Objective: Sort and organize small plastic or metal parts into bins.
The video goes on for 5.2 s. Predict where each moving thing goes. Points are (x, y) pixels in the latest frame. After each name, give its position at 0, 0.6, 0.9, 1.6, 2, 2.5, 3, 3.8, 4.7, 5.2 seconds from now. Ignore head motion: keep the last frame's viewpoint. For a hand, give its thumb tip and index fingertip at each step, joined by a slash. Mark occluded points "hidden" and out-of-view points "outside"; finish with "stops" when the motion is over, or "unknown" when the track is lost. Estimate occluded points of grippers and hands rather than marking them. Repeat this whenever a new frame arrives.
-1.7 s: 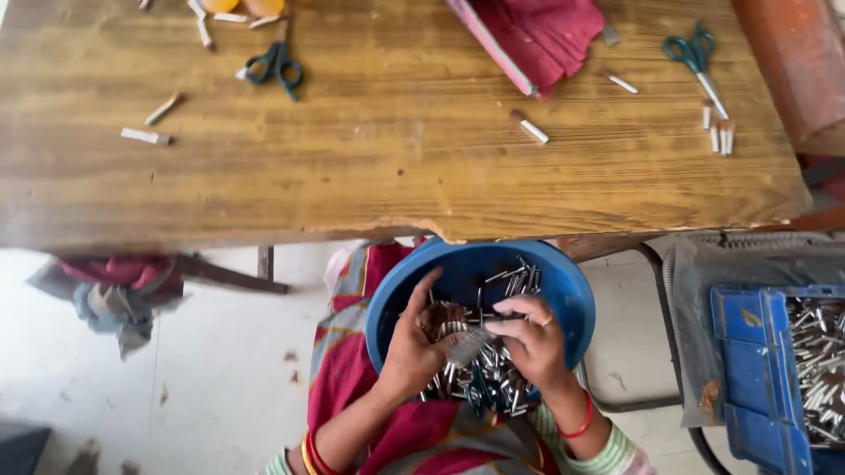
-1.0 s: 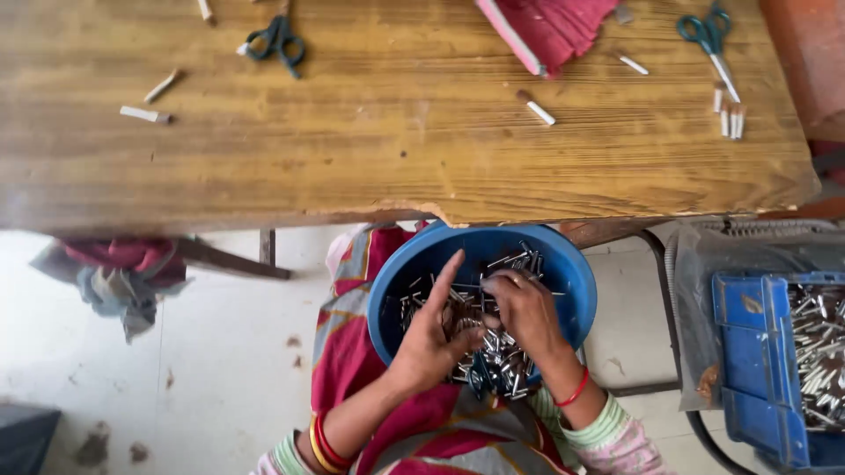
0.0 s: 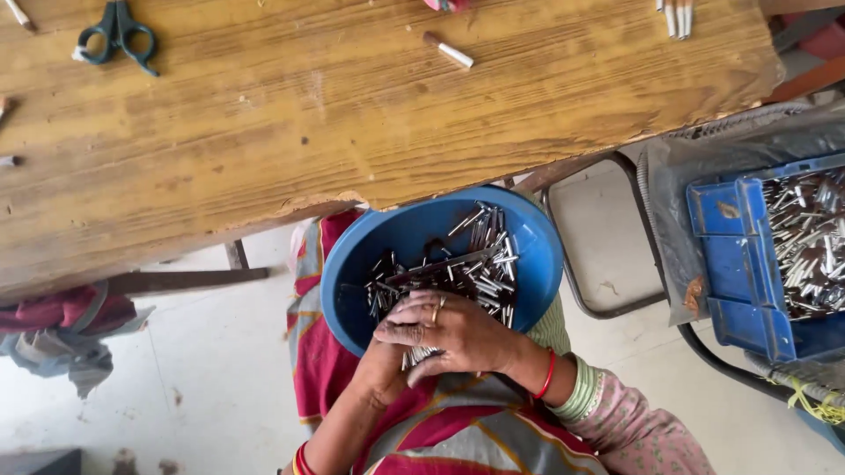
bunch of small metal brush tips: (419, 351) (401, 311) (409, 313) (432, 313) (414, 310) (444, 333) (428, 326) (428, 311) (414, 304) (409, 310)
metal comb: (445, 265) (440, 313) (441, 310) (435, 277) (440, 323) (432, 277) (432, 277) (440, 275) (434, 273) (433, 287)
left hand: (421, 328)/(424, 304) (416, 308)/(397, 262) (442, 328)/(392, 256) (449, 327)/(405, 254) (441, 321)/(396, 254) (434, 317)/(439, 292) (434, 321)/(436, 293) (444, 322)/(403, 249) (440, 317)/(386, 247) (434, 315)/(378, 243)
right hand: (411, 361)/(387, 319) (459, 292)/(448, 291) (454, 293)/(446, 292) (463, 287)/(447, 278) (466, 295)/(450, 293) (439, 353)/(414, 310) (416, 352)/(397, 302) (462, 282)/(446, 274) (447, 280)/(437, 273) (450, 284)/(432, 272)

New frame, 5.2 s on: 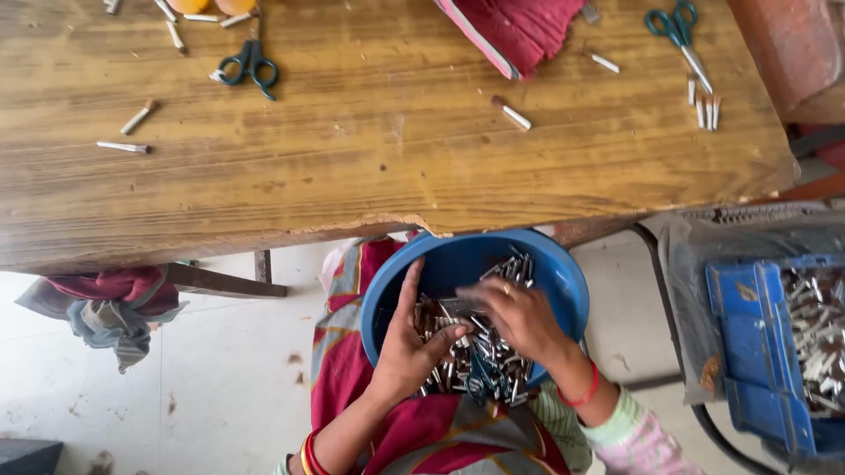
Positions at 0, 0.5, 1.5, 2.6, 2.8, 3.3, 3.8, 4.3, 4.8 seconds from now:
bunch of small metal brush tips: (442, 323) (452, 331) (475, 371) hidden hidden hidden hidden hidden hidden
metal comb: (465, 306) (459, 303) hidden (460, 274) (461, 292) hidden hidden hidden hidden
bunch of small metal brush tips: hidden hidden hidden hidden (471, 331) (457, 343) (463, 326) (462, 332) (465, 336)
left hand: (465, 331)/(421, 258) (471, 343)/(432, 266) (516, 360)/(519, 340) (449, 330)/(451, 302) (453, 334)/(454, 308) (455, 311)/(471, 311) (476, 339)/(456, 289) (469, 320)/(473, 301) (478, 343)/(465, 292)
right hand: (480, 306)/(465, 292) (488, 304)/(467, 292) (459, 361)/(448, 342) (484, 293)/(479, 265) (485, 305)/(483, 267) (459, 313)/(471, 299) (449, 370)/(442, 302) (450, 365)/(445, 296) (455, 378)/(443, 309)

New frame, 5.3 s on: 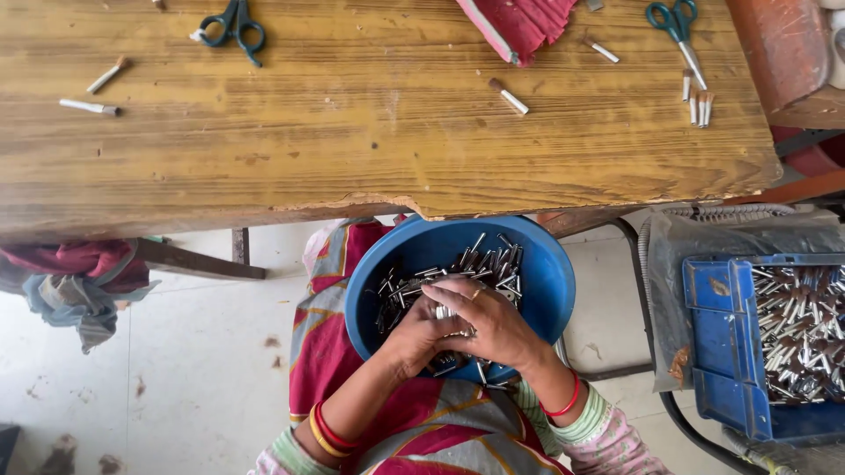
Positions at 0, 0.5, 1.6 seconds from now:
bunch of small metal brush tips: (448, 314) (456, 326) (460, 331)
left hand: (458, 314)/(460, 289) (457, 341)/(456, 301) (478, 354)/(460, 266)
right hand: (437, 350)/(426, 291) (455, 316)/(477, 318) (450, 316)/(465, 319)

